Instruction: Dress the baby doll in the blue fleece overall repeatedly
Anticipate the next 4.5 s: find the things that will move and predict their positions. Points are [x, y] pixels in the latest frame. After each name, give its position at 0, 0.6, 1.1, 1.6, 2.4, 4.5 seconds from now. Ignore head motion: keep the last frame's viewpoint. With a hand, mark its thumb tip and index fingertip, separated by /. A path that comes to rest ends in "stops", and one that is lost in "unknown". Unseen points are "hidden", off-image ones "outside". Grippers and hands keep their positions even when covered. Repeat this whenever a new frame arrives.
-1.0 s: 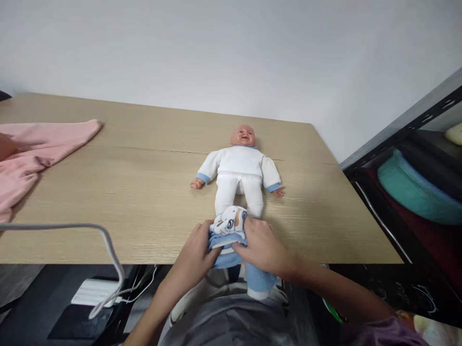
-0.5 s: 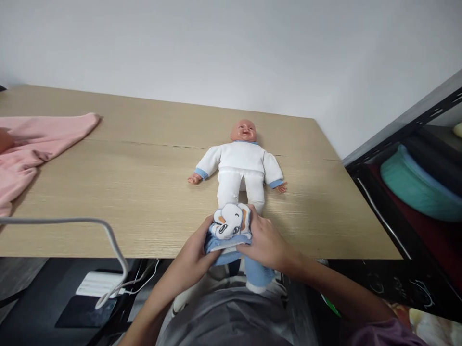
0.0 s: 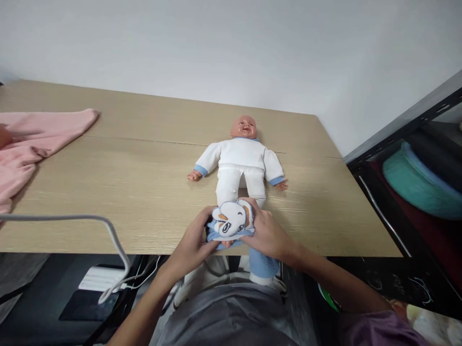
blue fleece overall: [237, 233] [238, 212] [239, 212] [236, 213] [242, 204] [247, 197]
left hand: [221, 234]/[223, 212] [223, 216]/[225, 204] [224, 217]/[225, 200] [216, 222]/[218, 199] [223, 183]/[221, 171] [246, 191]/[260, 193]
right hand: [236, 232]/[233, 205] [235, 220]/[233, 199] [242, 221]/[232, 197] [241, 216]/[235, 199] unknown

